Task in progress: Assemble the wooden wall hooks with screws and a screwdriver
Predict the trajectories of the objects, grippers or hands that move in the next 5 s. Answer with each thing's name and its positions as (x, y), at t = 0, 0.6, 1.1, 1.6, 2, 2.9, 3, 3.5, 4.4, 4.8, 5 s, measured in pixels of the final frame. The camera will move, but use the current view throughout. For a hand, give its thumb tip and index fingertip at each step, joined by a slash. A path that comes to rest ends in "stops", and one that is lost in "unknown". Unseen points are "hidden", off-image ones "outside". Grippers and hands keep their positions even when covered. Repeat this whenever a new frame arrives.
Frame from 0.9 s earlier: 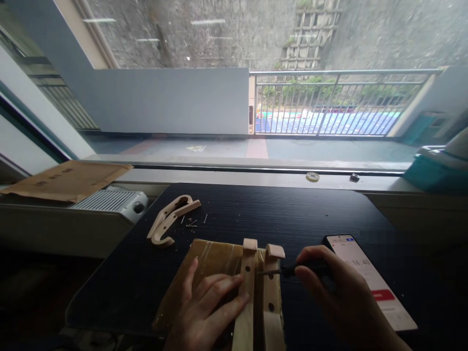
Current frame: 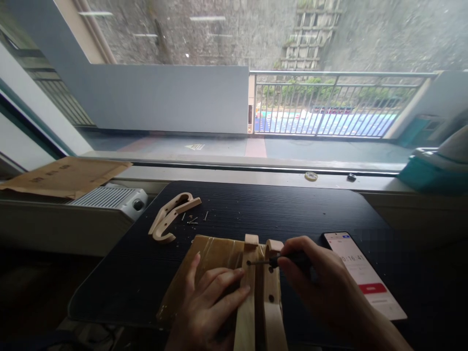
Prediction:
black-handled screwdriver: (279, 260) (250, 261) (255, 250) (257, 252) (255, 248) (256, 256) (250, 265) (253, 260) (251, 259) (247, 272) (247, 265)
wooden wall hook: (247, 292) (246, 304) (247, 299) (247, 299) (246, 299) (247, 300) (246, 303) (246, 299) (245, 300) (248, 304) (247, 304)
left hand: (236, 314)/(250, 292) (242, 313)/(254, 292) stops
right hand: (286, 262)/(285, 261) (256, 255)/(254, 261) (255, 253)/(262, 244) (263, 247)/(268, 252) (259, 254)/(257, 248) (265, 257)/(262, 255) (264, 261)/(263, 269) (257, 256)/(266, 251) (256, 261)/(258, 254) (258, 260)/(258, 270) (252, 253)/(255, 258)

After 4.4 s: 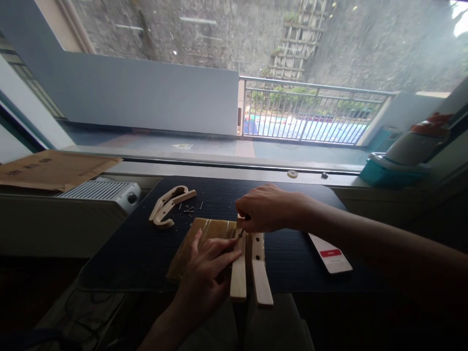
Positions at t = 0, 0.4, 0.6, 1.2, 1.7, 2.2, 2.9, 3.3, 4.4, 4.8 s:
black-handled screwdriver: (244, 225) (241, 234) (240, 230) (245, 229) (242, 231) (243, 226) (245, 226) (243, 226) (247, 216) (245, 223)
right hand: (247, 226)/(249, 223) (248, 226)/(248, 233) (244, 221)/(246, 226) (256, 228)/(254, 234) (242, 222)/(250, 222) (252, 221)/(251, 229) (256, 222)/(255, 229) (244, 216)/(253, 222) (248, 220)/(249, 220) (255, 221)/(256, 226)

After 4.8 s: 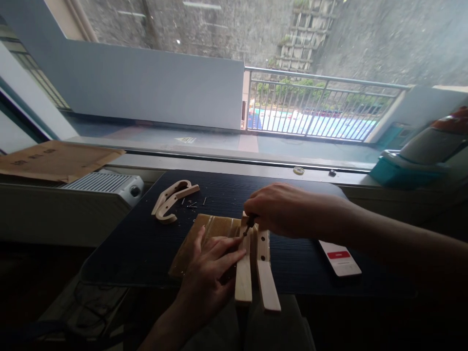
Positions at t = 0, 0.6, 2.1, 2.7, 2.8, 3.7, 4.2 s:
black-handled screwdriver: (250, 222) (249, 229) (251, 222) (256, 215) (267, 207) (314, 260) (299, 254)
taped cardboard box: (215, 234) (215, 234) (215, 234) (215, 234) (211, 250) (256, 296) (256, 281)
wooden wall hook: (244, 260) (243, 261) (243, 261) (243, 259) (243, 258) (259, 245) (258, 243)
wooden wall hook: (265, 264) (265, 264) (265, 264) (265, 264) (265, 264) (275, 233) (270, 227)
left hand: (240, 268)/(250, 252) (240, 270)/(249, 254) (240, 271)/(249, 253) (240, 271)/(246, 251) (237, 275)/(244, 247) (232, 252)/(224, 231) (237, 253)/(227, 228)
right hand: (261, 221)/(261, 226) (261, 227)/(262, 231) (261, 223)/(255, 223) (248, 210)/(264, 216) (266, 202)/(268, 211) (306, 263)/(296, 257) (289, 252)/(288, 234)

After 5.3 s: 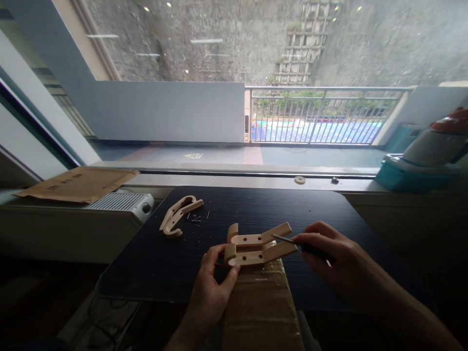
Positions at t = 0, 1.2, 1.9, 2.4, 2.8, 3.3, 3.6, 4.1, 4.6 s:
black-handled screwdriver: (303, 246) (244, 250) (243, 251) stops
taped cardboard box: (260, 297) (256, 310) stops
wooden wall hook: (260, 238) (227, 241) stops
right hand: (303, 252)/(290, 245) (250, 258)/(239, 250) (248, 251)/(245, 248) (242, 251)/(246, 244) (243, 250)/(243, 250) (248, 252)/(240, 250) (243, 249)/(244, 249) (250, 252)/(245, 253) (247, 256)/(242, 252)

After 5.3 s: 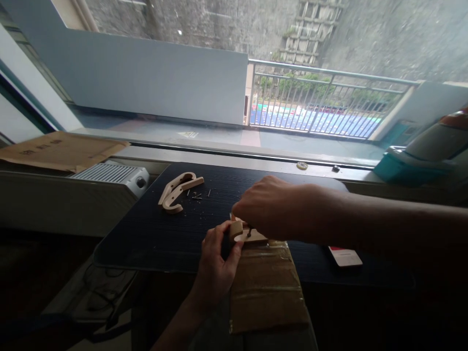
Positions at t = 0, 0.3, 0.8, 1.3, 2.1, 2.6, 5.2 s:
black-handled screwdriver: (250, 229) (252, 226) (248, 232) (254, 226) (291, 205) (304, 227) (334, 258)
taped cardboard box: (267, 281) (267, 281) (267, 281) (267, 281) (265, 284) (263, 270) (273, 250)
wooden wall hook: (258, 237) (260, 236) (256, 238) (260, 236) (264, 235) (262, 236) (268, 215)
wooden wall hook: (235, 216) (235, 216) (235, 216) (235, 216) (263, 219) (264, 219) (267, 202)
wooden wall hook: (170, 184) (170, 184) (170, 184) (170, 184) (170, 184) (170, 184) (271, 255)
left hand: (237, 242)/(233, 226) (237, 242)/(234, 226) (237, 242)/(234, 228) (236, 243)/(234, 226) (235, 246)/(229, 225) (242, 265)/(227, 233) (245, 244)/(235, 226)
right hand: (259, 229)/(252, 229) (261, 221)/(262, 226) (258, 230)/(254, 233) (262, 226)/(265, 228) (295, 209)/(296, 217) (291, 231)/(287, 221) (312, 258)/(301, 249)

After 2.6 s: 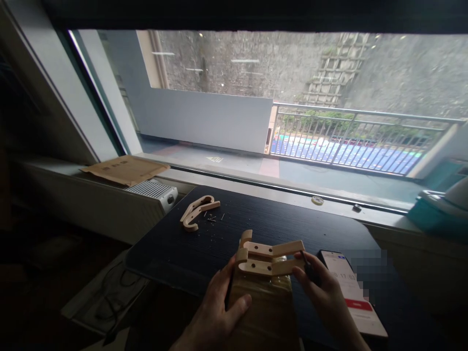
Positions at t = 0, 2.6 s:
black-handled screwdriver: (310, 267) (336, 308)
taped cardboard box: (262, 304) (270, 282)
wooden wall hook: (266, 268) (275, 247)
wooden wall hook: (269, 251) (276, 233)
wooden wall hook: (192, 206) (273, 291)
left hand: (244, 296)/(235, 259) (247, 271)/(242, 252)
right hand: (296, 268)/(294, 257) (309, 301)/(302, 290)

